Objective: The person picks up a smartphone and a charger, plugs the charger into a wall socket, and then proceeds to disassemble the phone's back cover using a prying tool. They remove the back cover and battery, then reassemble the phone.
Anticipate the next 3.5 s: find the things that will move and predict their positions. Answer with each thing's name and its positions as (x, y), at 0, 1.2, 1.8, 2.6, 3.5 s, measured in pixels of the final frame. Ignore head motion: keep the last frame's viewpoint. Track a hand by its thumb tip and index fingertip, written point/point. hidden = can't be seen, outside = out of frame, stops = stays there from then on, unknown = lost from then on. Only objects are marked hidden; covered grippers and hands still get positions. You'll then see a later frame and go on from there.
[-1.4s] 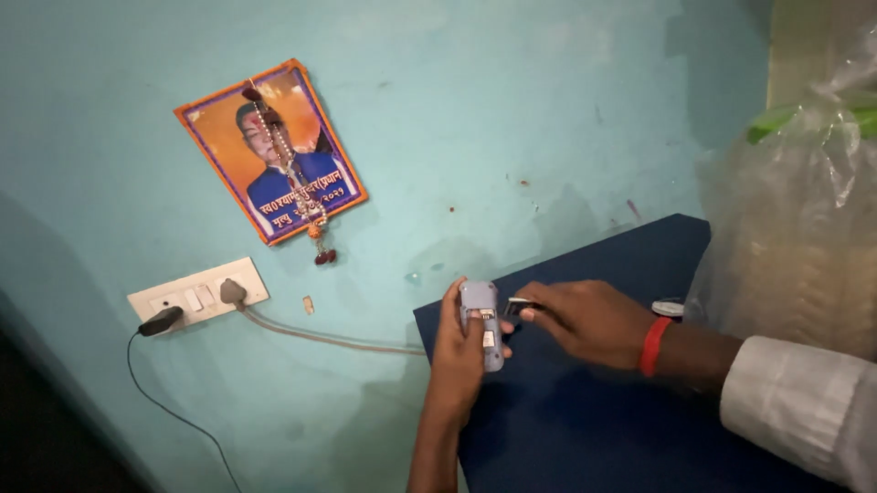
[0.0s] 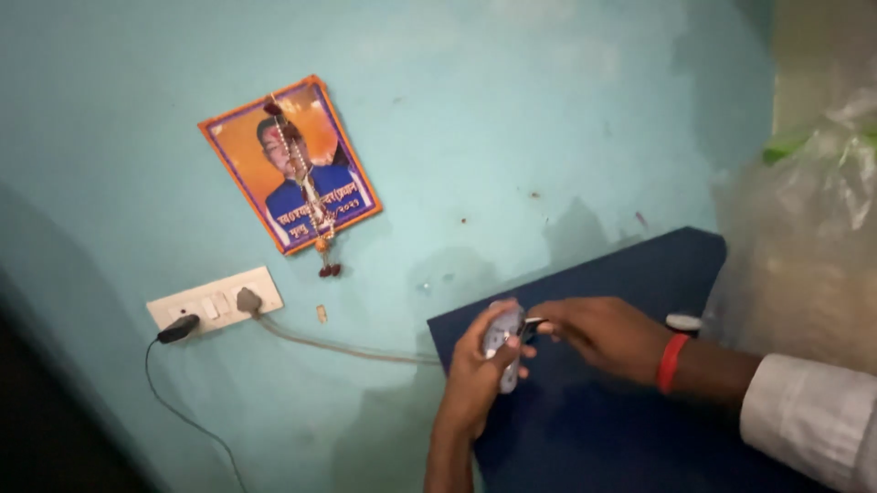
small grey-blue mobile phone: (506, 348) (506, 330) (509, 335) stops
flat black phone battery: (533, 326) (528, 334) (518, 330) (512, 339) (507, 342)
left hand: (520, 337)/(513, 302) (488, 309)/(483, 283) (485, 311)/(488, 283) (481, 310)/(488, 288) (480, 319)/(489, 293)
right hand: (548, 331)/(527, 316) (545, 350)/(556, 337) (539, 349)/(545, 334) (536, 359)/(536, 342) (547, 366)/(518, 346)

